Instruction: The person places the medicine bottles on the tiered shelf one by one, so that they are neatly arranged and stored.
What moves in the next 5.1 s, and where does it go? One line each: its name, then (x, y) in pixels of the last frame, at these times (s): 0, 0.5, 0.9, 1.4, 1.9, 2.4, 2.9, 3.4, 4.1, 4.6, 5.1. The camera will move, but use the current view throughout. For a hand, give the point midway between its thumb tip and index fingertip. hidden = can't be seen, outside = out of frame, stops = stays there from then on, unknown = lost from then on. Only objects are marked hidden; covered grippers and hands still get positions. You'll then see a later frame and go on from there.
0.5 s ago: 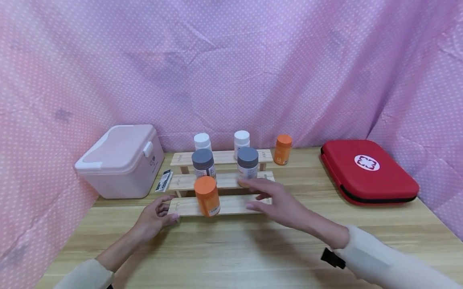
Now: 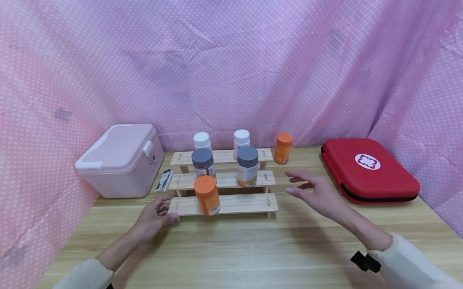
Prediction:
orange medicine bottle: (283, 149) (283, 149) (283, 149) (283, 148) (283, 148) (283, 149) (295, 154) (306, 172) (268, 190) (250, 196) (248, 195)
right hand: (285, 183) (297, 162) (293, 143) (287, 138) (282, 140) (284, 140) (296, 145) (311, 163) (269, 182) (246, 189) (244, 188)

